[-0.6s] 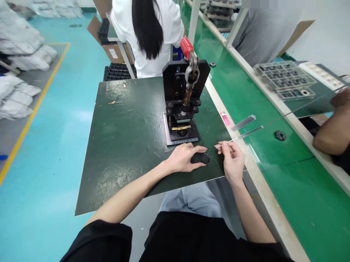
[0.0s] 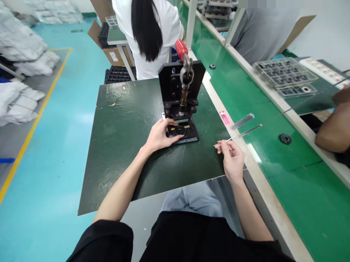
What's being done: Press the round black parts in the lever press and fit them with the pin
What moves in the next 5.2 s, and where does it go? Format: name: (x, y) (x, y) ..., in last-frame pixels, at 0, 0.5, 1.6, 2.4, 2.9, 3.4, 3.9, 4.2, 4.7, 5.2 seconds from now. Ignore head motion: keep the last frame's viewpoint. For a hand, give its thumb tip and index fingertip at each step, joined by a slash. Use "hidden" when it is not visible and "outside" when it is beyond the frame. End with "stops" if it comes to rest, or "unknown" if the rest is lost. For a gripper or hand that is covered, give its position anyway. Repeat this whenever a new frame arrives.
round black part: (176, 131) (180, 132) (185, 131) (185, 131) (184, 129) (289, 175) (286, 117) (290, 121) (298, 131) (298, 131)
round black part: (213, 66) (213, 66) (213, 66) (213, 66) (213, 66) (213, 66) (213, 66) (213, 66) (261, 74) (289, 100)
thin metal pin: (224, 143) (224, 143) (225, 142) (227, 141) (260, 164) (296, 188) hidden hidden hidden hidden
red-handled press lever: (181, 49) (181, 49) (176, 114) (185, 51) stops
left hand: (156, 136)/(151, 127) (157, 138)/(151, 127) (171, 106)/(166, 107) (120, 72)/(128, 77) (129, 116)/(134, 111) (134, 122)/(134, 116) (131, 119)/(131, 114) (131, 117)/(130, 114) (135, 119)/(131, 116) (134, 120)/(132, 116)
right hand: (196, 141)/(193, 144) (196, 141)/(193, 145) (197, 140)/(195, 139) (190, 140)/(185, 139) (149, 131)/(157, 128) (245, 174)/(258, 175) (235, 116)/(243, 115) (223, 102)/(224, 101) (198, 94)/(200, 89) (207, 112)/(210, 111)

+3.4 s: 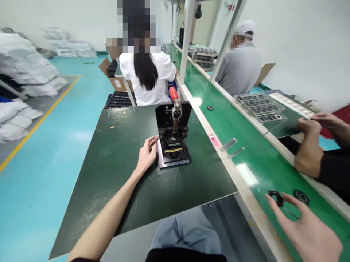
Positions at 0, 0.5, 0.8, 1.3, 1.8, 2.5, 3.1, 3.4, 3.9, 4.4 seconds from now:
round black part: (276, 198) (261, 142) (262, 146) (266, 157) stops
round black part: (210, 108) (210, 108) (210, 108) (220, 115) (233, 137) (210, 187) (188, 181) (181, 182) (177, 180) (177, 180)
thin metal pin: (290, 213) hidden hidden hidden hidden hidden (212, 170) (191, 154) (178, 145) (177, 145)
left hand: (130, 144)/(131, 138) (127, 141)/(128, 137) (128, 140)/(127, 137) (132, 141)/(128, 138) (131, 142)/(129, 138) (171, 180)/(175, 173) (163, 175)/(164, 172) (170, 182)/(169, 171) (171, 192)/(171, 173) (170, 191)/(170, 173)
right hand: (241, 198)/(253, 199) (223, 139)/(229, 137) (210, 126)/(211, 125) (189, 119)/(190, 114) (198, 135)/(200, 134) (179, 186)/(177, 189) (187, 170)/(180, 169) (174, 153)/(168, 155) (158, 146)/(156, 152) (154, 147)/(153, 149)

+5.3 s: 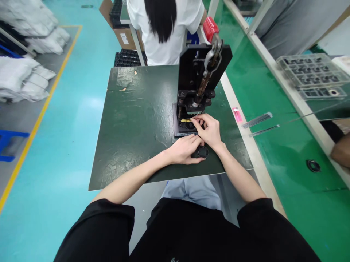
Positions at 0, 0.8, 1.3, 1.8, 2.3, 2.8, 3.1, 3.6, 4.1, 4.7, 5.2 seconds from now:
thin metal pin: (195, 118) (218, 143) (215, 145) (213, 145) (222, 132) (223, 116) (199, 116) (196, 116) (208, 135) (210, 145) (207, 146)
right hand: (167, 119)/(168, 122) (183, 145)/(185, 151) (182, 147)/(183, 152) (180, 146)/(184, 153) (189, 140)/(199, 126) (193, 117)/(192, 119) (175, 116)/(172, 119) (168, 118)/(168, 121) (190, 132)/(189, 137) (184, 145)/(182, 148) (181, 146)/(179, 152)

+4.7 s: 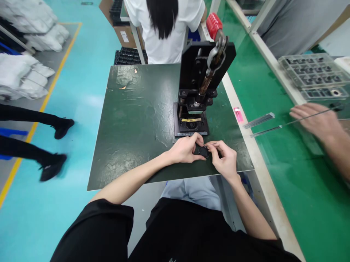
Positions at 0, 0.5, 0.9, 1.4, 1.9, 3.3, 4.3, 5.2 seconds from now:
round black part: (201, 151) (200, 151) (202, 152) (200, 131) (192, 125) (194, 127) (194, 127) (198, 133)
thin metal pin: (211, 146) (207, 146) (231, 138) (233, 144) (231, 144) hidden hidden hidden
red-handled press lever: (214, 25) (214, 25) (214, 25) (214, 25) (214, 25) outside (230, 12) (225, 33)
left hand: (180, 162)/(176, 144) (179, 161)/(175, 144) (180, 161)/(174, 144) (174, 138)/(165, 126) (168, 130)/(158, 120) (151, 115)/(149, 111) (151, 114)/(148, 111) (147, 114)/(145, 110)
right hand: (185, 145)/(182, 149) (181, 146)/(180, 152) (203, 137)/(200, 142) (206, 142)/(203, 147) (203, 142)/(201, 147) (184, 6)/(193, 22) (181, 2)/(200, 37) (158, 121)/(167, 122)

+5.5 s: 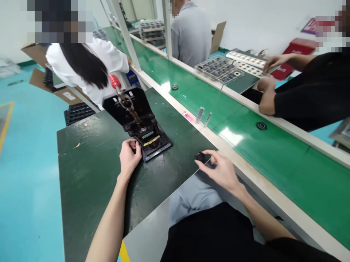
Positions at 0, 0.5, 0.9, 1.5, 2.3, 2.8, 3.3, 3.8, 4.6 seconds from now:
round black part: (202, 157) (242, 98) (235, 96) (226, 94) stops
round black part: (174, 87) (174, 87) (174, 87) (178, 89) (223, 128) (157, 154) (153, 159) stops
thin metal pin: (203, 165) hidden hidden hidden hidden hidden hidden (153, 127) (151, 129)
left hand: (112, 143)/(108, 142) (111, 144)/(108, 142) (111, 144)/(108, 142) (112, 145)/(110, 143) (144, 159)/(147, 158) (149, 155)/(153, 152) (153, 160)/(154, 155) (160, 168)/(156, 155) (160, 168)/(156, 156)
right hand: (172, 161)/(176, 156) (210, 98)/(215, 100) unknown

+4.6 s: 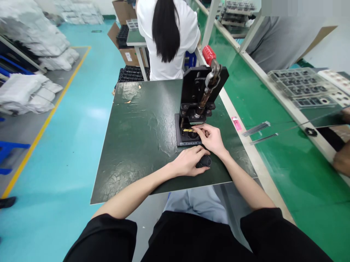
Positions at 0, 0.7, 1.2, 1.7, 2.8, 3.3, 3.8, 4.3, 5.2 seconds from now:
thin metal pin: (196, 128) (198, 128) (210, 155) (208, 156) (217, 155) (213, 156) stops
left hand: (182, 169)/(183, 155) (181, 170)/(180, 153) (182, 172)/(179, 146) (181, 170)/(179, 147) (182, 170)/(179, 153) stops
right hand: (168, 128)/(166, 131) (172, 125)/(171, 129) (183, 156)/(180, 160) (182, 156)/(179, 160) (195, 153)/(189, 141) (191, 153)/(192, 151) (189, 154)/(189, 153) (189, 155)/(189, 154) (189, 152)/(190, 158)

